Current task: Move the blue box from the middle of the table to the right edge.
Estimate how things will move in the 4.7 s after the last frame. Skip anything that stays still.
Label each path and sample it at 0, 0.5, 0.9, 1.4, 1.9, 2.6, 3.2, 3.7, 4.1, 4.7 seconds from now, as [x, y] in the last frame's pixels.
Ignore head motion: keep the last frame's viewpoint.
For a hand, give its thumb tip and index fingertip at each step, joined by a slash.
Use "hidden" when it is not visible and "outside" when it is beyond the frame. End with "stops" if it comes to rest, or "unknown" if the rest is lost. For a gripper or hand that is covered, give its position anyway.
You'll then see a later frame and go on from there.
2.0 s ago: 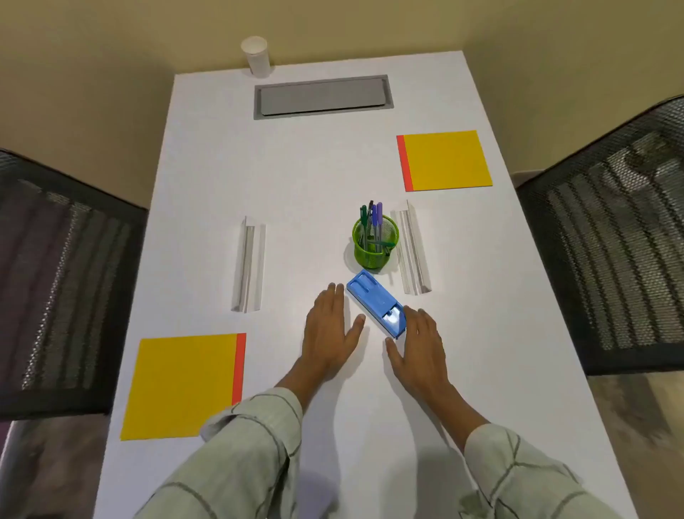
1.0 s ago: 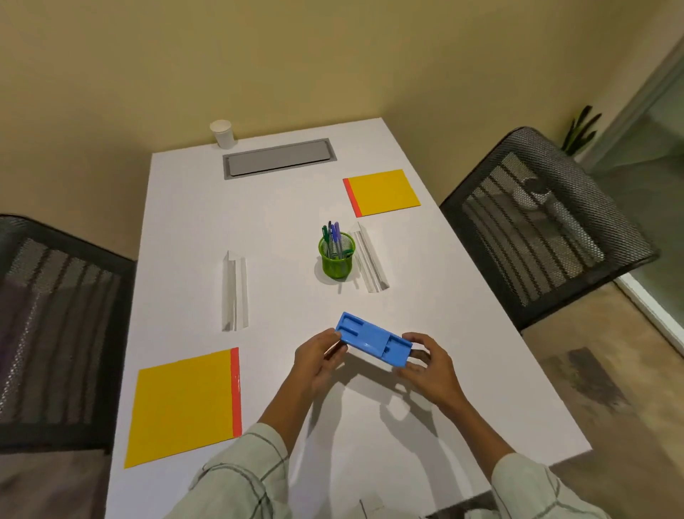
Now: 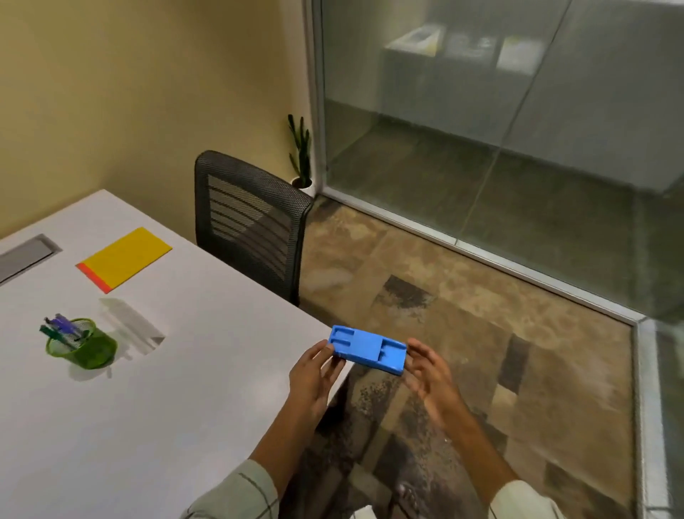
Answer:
blue plastic box: [368, 349] [455, 298] [440, 230] [390, 157] [334, 133] [230, 125] [146, 145] [99, 179] [36, 217] outside
left hand: [334, 350]/[333, 345] [441, 302]/[415, 289] [436, 243]/[411, 221] [391, 167]/[371, 156] [325, 135]/[319, 132] [229, 125]/[222, 125] [137, 138]/[117, 146] [96, 173]/[75, 184] [39, 216]/[15, 230] outside
right hand: [404, 360]/[407, 346] [469, 323]/[476, 294] [452, 246]/[454, 227] [406, 168]/[402, 156] [349, 139]/[336, 128] [249, 128]/[228, 116] [162, 143]/[141, 139] [112, 173]/[89, 173] [52, 208]/[27, 211] outside

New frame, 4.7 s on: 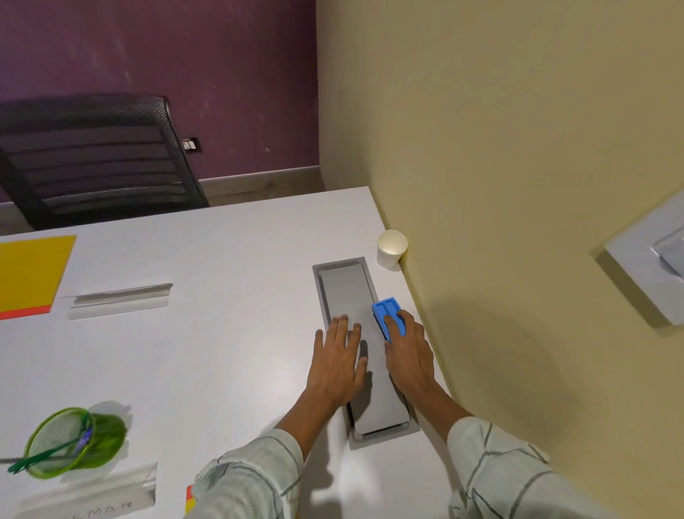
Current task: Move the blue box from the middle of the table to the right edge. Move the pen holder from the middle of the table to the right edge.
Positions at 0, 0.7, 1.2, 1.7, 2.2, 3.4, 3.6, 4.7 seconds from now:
blue plastic box: [392, 323] [400, 295] stops
green pen holder with pens: [75, 441] [75, 441] [75, 441] [75, 441] [75, 441] [74, 435] [77, 441] [319, 445]
left hand: [365, 351]/[355, 319] [371, 319]/[359, 292] [356, 336]/[342, 304] [283, 485]/[263, 442] outside outside outside [341, 497]/[309, 438]
right hand: [388, 350]/[390, 319] [392, 325]/[404, 290] [380, 350]/[383, 304] [321, 456]/[314, 400] outside/[293, 496] [85, 470]/[74, 457] [89, 455]/[88, 446] [329, 511]/[339, 418]

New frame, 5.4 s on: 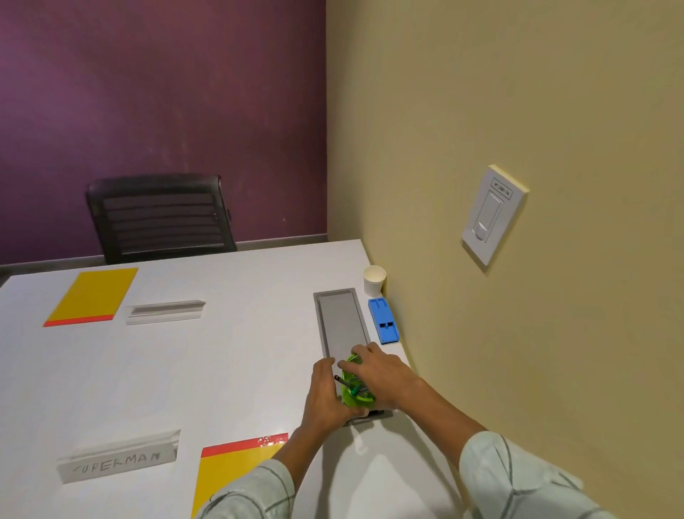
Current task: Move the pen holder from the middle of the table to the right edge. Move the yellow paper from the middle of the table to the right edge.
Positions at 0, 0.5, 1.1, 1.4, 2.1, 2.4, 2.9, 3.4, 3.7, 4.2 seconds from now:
green pen holder with pens: [359, 385] [387, 363] [391, 358] [392, 359] [398, 353] stops
yellow paper with red strip: [237, 476] [237, 476] [237, 476] [237, 476] [237, 476] [237, 476] [242, 508] [248, 518] [271, 500] [376, 491]
left hand: [372, 411]/[337, 367] [373, 389]/[337, 341] [366, 378]/[332, 340] [364, 382]/[330, 343] [317, 411]/[292, 373] [277, 461]/[252, 422] outside/[200, 513] outside [218, 514]/[226, 493] [334, 506]/[342, 494]
right hand: [372, 400]/[346, 360] [402, 360]/[381, 335] [401, 356]/[387, 332] [402, 363]/[386, 330] [339, 391]/[336, 343] [294, 464]/[290, 412] outside/[285, 477] [268, 502]/[294, 502] [289, 506]/[308, 485] [409, 498]/[430, 471]

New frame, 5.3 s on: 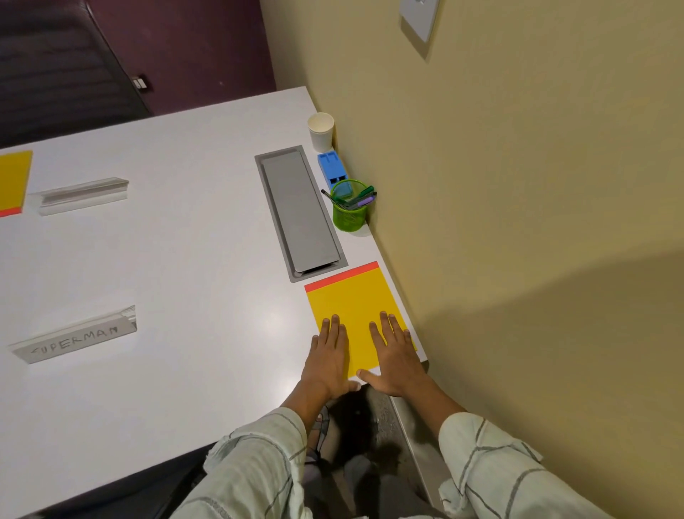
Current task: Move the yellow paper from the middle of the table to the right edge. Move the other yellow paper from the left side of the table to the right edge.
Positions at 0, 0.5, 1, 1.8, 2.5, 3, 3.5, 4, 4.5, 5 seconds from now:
yellow paper with red strip: [358, 319] [359, 321] [358, 322] [333, 307] stops
left hand: [364, 385]/[341, 323] [362, 379]/[342, 324] [361, 381]/[342, 328] [163, 396]/[107, 356] unknown
right hand: [356, 373]/[373, 323] [358, 378]/[374, 327] [357, 373]/[372, 322] [153, 388]/[147, 318] unknown

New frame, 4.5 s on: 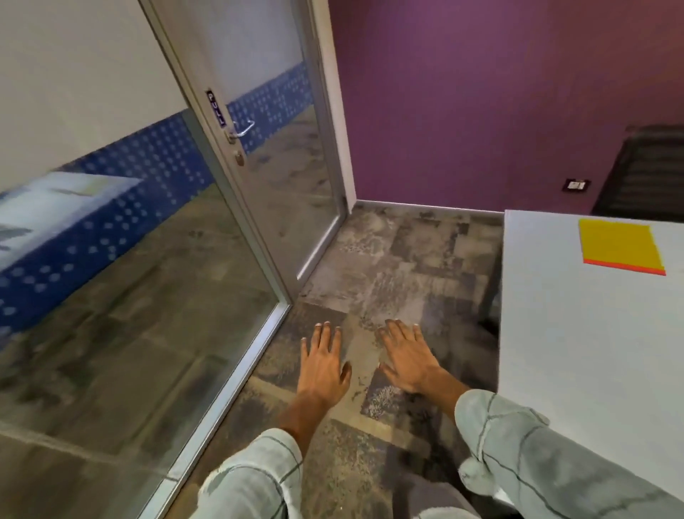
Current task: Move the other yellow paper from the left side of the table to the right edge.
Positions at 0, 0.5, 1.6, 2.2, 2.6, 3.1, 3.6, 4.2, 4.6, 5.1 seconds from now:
yellow paper with red strip: [621, 246] [621, 246] [621, 246] [606, 249] [588, 248] [540, 212] [502, 160] [539, 114] [599, 112] outside
left hand: [350, 354]/[337, 320] [402, 258]/[400, 233] [583, 226]/[591, 216] [588, 224]/[583, 223] [565, 218]/[569, 217] [508, 187]/[519, 186] [471, 148]/[477, 144] [505, 112]/[511, 107] [573, 96]/[580, 91] outside
right hand: [380, 358]/[383, 322] [421, 269]/[432, 247] [595, 239]/[612, 259] [602, 246]/[606, 259] [576, 253]/[589, 257] [531, 218]/[544, 222] [510, 153]/[519, 155] [549, 108]/[552, 110] [621, 102]/[618, 106] outside

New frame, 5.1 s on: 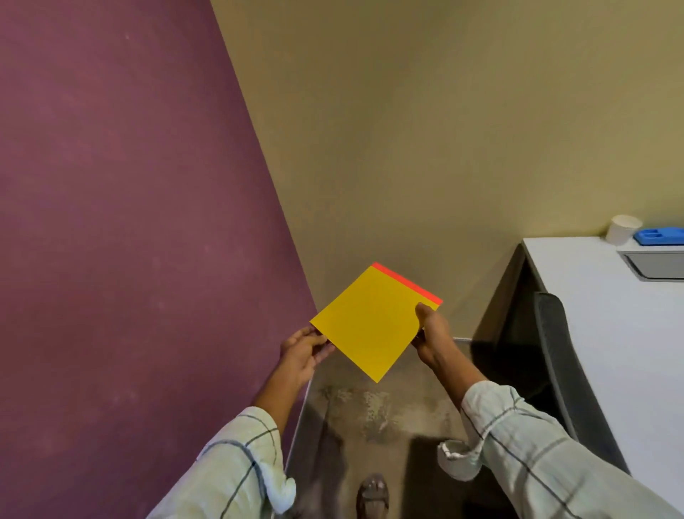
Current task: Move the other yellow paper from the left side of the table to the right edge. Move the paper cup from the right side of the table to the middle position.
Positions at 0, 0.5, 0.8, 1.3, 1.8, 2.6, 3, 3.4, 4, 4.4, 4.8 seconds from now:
yellow paper with red strip: [376, 320] [453, 234] [505, 230] [560, 248] [569, 253] [569, 251] [570, 252] [569, 252] [573, 247] stops
left hand: [326, 345]/[322, 332] [417, 235]/[416, 228] [466, 227]/[465, 220] [522, 237]/[521, 237] [534, 244]/[531, 242] [525, 242]/[527, 239] [524, 241]/[529, 240] [530, 243]/[533, 238] [573, 229]/[577, 221] [568, 238]/[576, 230] [597, 227]/[599, 213]
right hand: [416, 310]/[412, 307] [490, 237]/[489, 235] [534, 242]/[539, 243] [584, 264]/[599, 265] [598, 270]/[611, 274] [565, 266]/[603, 271] [557, 270]/[599, 268] [555, 269]/[593, 267] [602, 234]/[630, 221] [612, 232]/[627, 233] [612, 218]/[627, 223]

